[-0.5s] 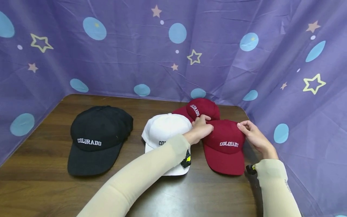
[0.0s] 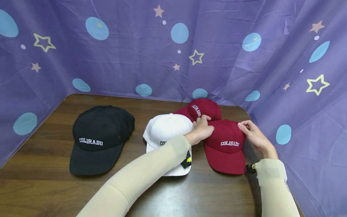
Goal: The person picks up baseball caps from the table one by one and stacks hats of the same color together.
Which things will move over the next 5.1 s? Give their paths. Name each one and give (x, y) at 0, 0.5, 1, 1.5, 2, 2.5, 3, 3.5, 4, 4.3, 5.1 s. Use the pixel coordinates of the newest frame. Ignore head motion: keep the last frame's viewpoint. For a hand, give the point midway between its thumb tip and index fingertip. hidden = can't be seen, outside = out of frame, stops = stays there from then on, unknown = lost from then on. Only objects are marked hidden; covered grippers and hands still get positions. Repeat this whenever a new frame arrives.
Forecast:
red Colorado baseball cap: (202, 110) (202, 110) (202, 110) (202, 110) (202, 110) (200, 111) (203, 102) (215, 95) hidden hidden (207, 159)
left hand: (207, 123) (206, 124) (210, 118) (205, 110) (194, 114) (188, 113) (183, 107) (175, 94) (185, 95) (194, 111) (194, 140)
right hand: (234, 126) (234, 126) (232, 114) (222, 102) (213, 110) (208, 107) (207, 88) (228, 79) (231, 107) (225, 122) (222, 136)

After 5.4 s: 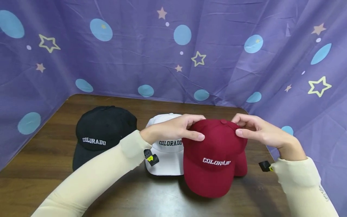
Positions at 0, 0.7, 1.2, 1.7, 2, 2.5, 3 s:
red Colorado baseball cap: (214, 156) (236, 151) (234, 151) (228, 149) stops
left hand: (203, 135) (225, 126) (224, 129) (216, 128) (214, 127) stops
right hand: (230, 132) (252, 129) (247, 131) (241, 131) stops

